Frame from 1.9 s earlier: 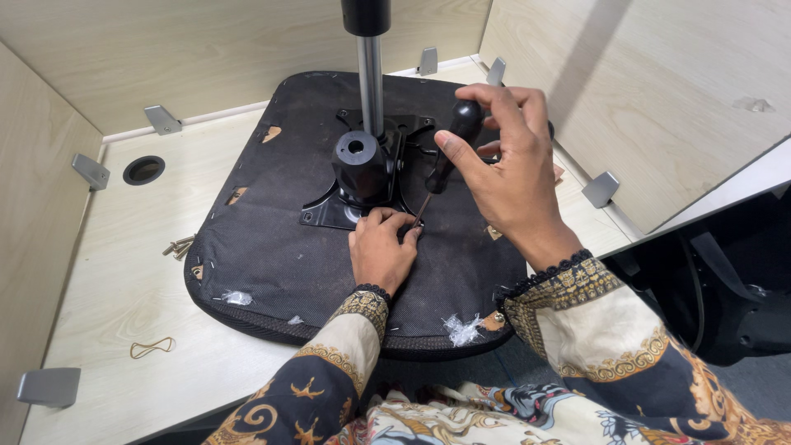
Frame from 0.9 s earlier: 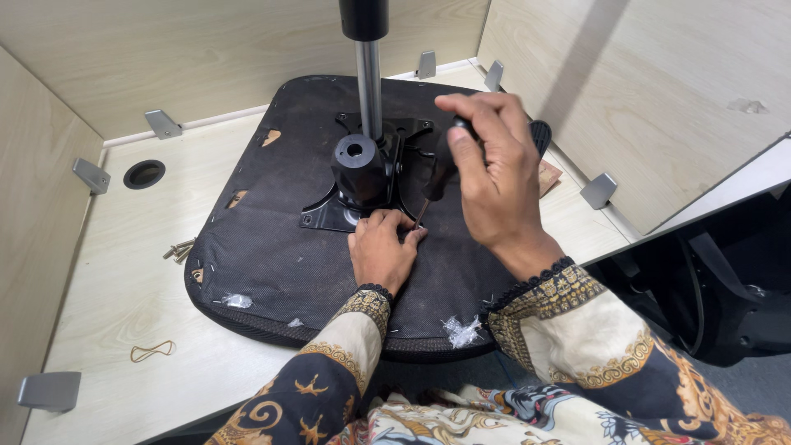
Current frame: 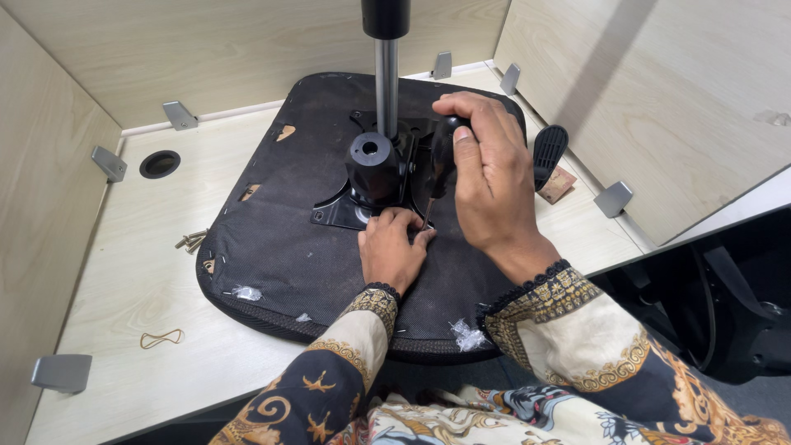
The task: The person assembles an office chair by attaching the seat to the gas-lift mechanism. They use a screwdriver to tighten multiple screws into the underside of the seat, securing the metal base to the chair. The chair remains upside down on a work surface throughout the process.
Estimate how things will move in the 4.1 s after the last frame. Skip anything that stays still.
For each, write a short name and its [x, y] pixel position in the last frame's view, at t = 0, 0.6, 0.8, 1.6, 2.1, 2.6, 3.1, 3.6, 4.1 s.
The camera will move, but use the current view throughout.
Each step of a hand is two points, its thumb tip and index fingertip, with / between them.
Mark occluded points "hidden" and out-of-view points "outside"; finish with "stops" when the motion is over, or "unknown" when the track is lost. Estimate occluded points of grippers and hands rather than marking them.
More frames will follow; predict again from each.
right hand: [460, 135]/[443, 115] [433, 128]/[429, 114] [458, 126]/[437, 98] [457, 124]/[446, 106] [428, 127]/[438, 124] [434, 122]/[429, 101] [459, 117]/[443, 105] [438, 111]/[436, 108] [433, 122]/[431, 101]

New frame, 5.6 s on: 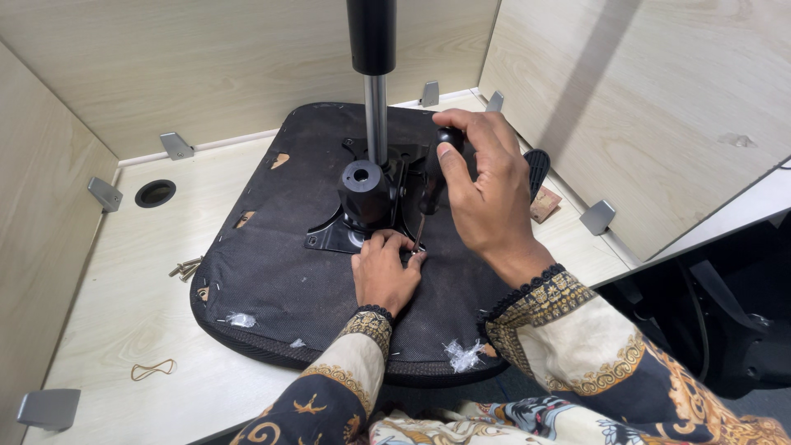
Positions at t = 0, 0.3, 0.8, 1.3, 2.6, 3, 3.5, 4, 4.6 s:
black-handled screwdriver: [433, 185] [429, 191] [434, 185] [434, 184] [451, 194] [441, 200] stops
right hand: [444, 146]/[438, 121] [429, 150]/[435, 136] [439, 138]/[440, 123] [444, 145]/[429, 133] [464, 162]/[471, 140] [438, 182]/[448, 137] [439, 170]/[469, 151] [449, 176]/[452, 141] [432, 167]/[453, 144]

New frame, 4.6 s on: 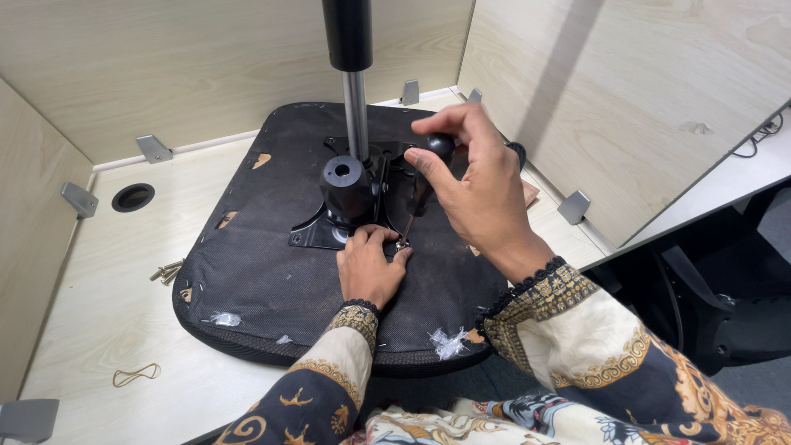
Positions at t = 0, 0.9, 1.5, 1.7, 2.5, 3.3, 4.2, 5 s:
black-handled screwdriver: [423, 187] [420, 183] [435, 211] [420, 224] [420, 220] [420, 221] [408, 206] [408, 206]
left hand: [407, 251]/[393, 237] [405, 250]/[396, 242] [404, 248]/[396, 245] [406, 247]/[395, 240] [407, 245]/[397, 233] [403, 245]/[397, 240] [396, 234]/[385, 234] [367, 222]/[374, 238]
right hand: [410, 156]/[430, 134] [421, 176]/[427, 120] [428, 240]/[459, 227] [416, 257]/[436, 225] [417, 259]/[435, 223] [416, 258]/[435, 222] [401, 259]/[410, 230] [398, 249]/[412, 230]

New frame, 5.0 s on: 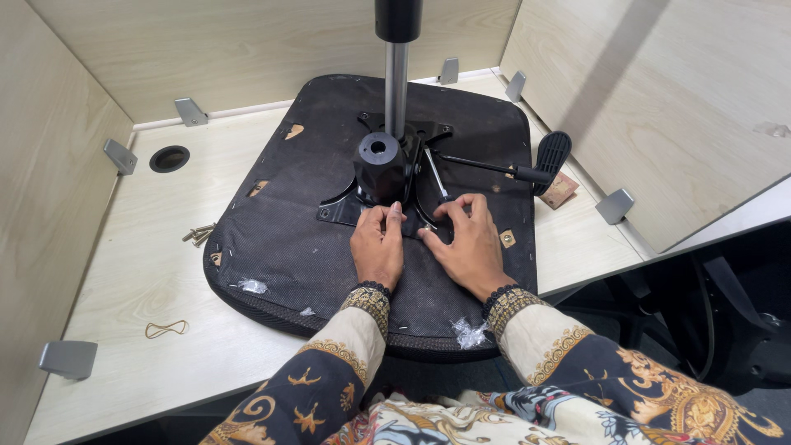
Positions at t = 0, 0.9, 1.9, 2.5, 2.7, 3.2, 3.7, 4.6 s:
brass-coloured screw: [428, 227] [427, 228] [426, 227] [433, 232] [432, 231] [427, 226] [403, 223] [152, 213]
left hand: [396, 205]/[401, 222] [401, 207]/[404, 223] [404, 210]/[404, 222] [407, 212]/[406, 225] [407, 212]/[406, 225] [405, 225]/[404, 199] [401, 228]/[402, 212] [144, 217]/[153, 210]
right hand: [425, 236]/[440, 218] [417, 236]/[433, 218] [420, 234]/[436, 216] [420, 236]/[436, 222] [423, 238]/[434, 217] [426, 231]/[434, 220] [409, 226]/[411, 218] [151, 213]/[156, 206]

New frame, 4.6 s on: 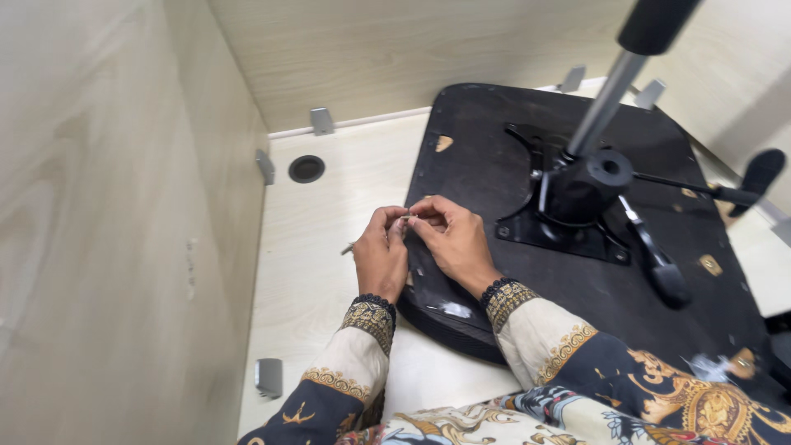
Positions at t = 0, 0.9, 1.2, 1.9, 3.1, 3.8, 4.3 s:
black-handled screwdriver: [650, 251] [650, 251] [650, 251] [650, 251] outside outside outside
brass-coloured screw: [407, 218] [398, 231] [398, 232] hidden hidden hidden hidden
left hand: [397, 220]/[402, 213] [390, 232]/[393, 227] [391, 231]/[394, 227] [419, 210]/[422, 200] outside outside outside
right hand: [412, 218]/[413, 211] [401, 234]/[405, 230] [403, 232]/[407, 231] [435, 220]/[434, 200] outside outside outside

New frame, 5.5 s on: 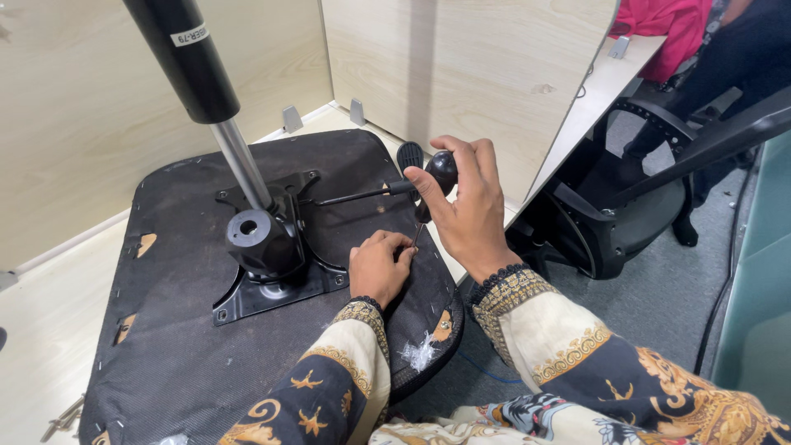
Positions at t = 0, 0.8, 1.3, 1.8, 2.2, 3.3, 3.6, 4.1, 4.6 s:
black-handled screwdriver: [431, 194] [419, 196] [409, 175] [413, 172] [416, 176] [380, 208] [389, 185] [421, 171] [419, 176]
right hand: [409, 172]/[435, 147] [407, 162]/[435, 144] [387, 146]/[410, 134] [377, 140]/[405, 131] [394, 145]/[408, 134] [359, 213]/[364, 203] [380, 163]/[380, 156] [388, 128]/[396, 127] [404, 124]/[398, 128]

